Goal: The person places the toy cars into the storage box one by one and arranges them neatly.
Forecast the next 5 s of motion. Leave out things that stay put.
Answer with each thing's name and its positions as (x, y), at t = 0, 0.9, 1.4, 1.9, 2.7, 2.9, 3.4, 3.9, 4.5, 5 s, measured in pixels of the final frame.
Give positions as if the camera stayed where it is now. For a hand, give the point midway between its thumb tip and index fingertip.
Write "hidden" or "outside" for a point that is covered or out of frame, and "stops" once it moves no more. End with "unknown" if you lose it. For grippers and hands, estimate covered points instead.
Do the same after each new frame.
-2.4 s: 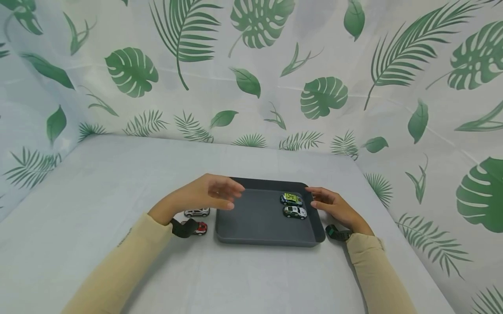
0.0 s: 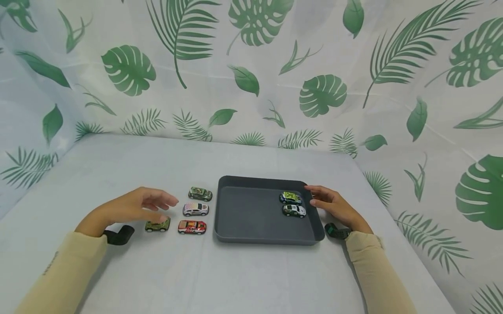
olive green toy car: (158, 224) (159, 223) (159, 223) (160, 224) (163, 213) (165, 210) (168, 202) (173, 198) (180, 196) (192, 200)
left hand: (182, 211) (169, 224) (169, 226) (168, 227) (175, 216) (176, 212) (181, 204) (185, 199) (192, 198) (204, 201)

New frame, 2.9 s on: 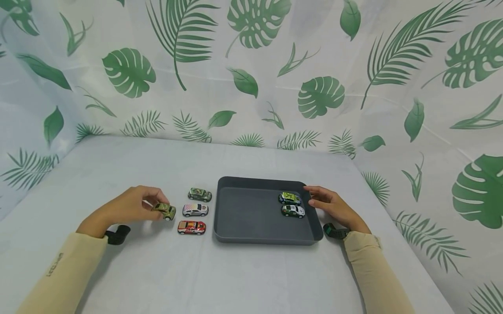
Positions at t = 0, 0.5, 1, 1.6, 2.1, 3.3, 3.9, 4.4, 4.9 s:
olive green toy car: (164, 210) (168, 202) (173, 199) (180, 196) (191, 200) (218, 205) (232, 208) (244, 212) (256, 214)
left hand: (176, 213) (180, 205) (184, 200) (192, 199) (203, 201) (229, 206) (243, 209) (255, 213) (266, 216)

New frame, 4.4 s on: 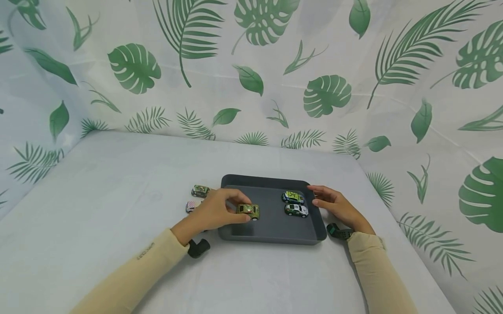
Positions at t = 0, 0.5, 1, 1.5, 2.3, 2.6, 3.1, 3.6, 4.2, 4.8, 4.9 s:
olive green toy car: (248, 210) (260, 213) (269, 214) (278, 214) (293, 216) (297, 218) (298, 220) (297, 226) (300, 228) stops
left hand: (258, 212) (270, 215) (280, 215) (289, 216) (304, 217) (308, 219) (309, 222) (309, 228) (312, 228) (306, 226) (305, 226)

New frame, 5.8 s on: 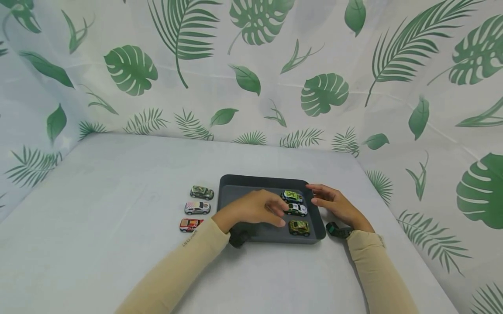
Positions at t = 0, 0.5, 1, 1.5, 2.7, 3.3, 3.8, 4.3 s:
left hand: (293, 217) (285, 211) (272, 205) (260, 193) (228, 174) (217, 173) (212, 178) (210, 184)

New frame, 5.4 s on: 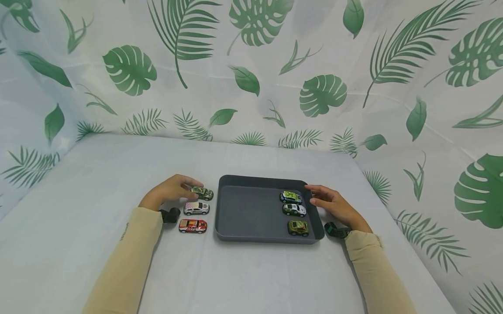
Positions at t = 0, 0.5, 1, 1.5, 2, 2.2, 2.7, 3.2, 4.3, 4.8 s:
green camouflage toy car: (201, 193) (201, 188) (201, 182) (204, 178) (209, 176) (211, 176) (217, 177) (223, 179) (235, 182) (241, 181)
left hand: (209, 192) (209, 187) (208, 182) (212, 177) (216, 176) (218, 176) (223, 177) (231, 178) (243, 182) (248, 180)

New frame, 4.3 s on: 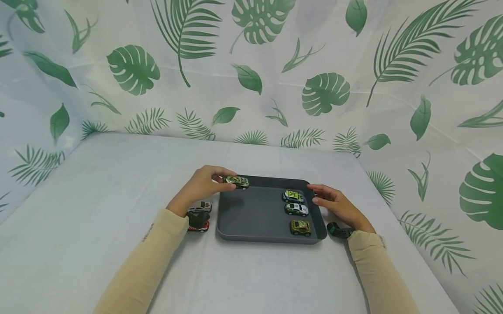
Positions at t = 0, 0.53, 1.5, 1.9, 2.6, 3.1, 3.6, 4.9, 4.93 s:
green camouflage toy car: (237, 181) (243, 180) (256, 177) (261, 179) (266, 185) (268, 189) (265, 194) stops
left hand: (245, 181) (250, 179) (262, 177) (268, 178) (274, 184) (275, 187) (273, 192) stops

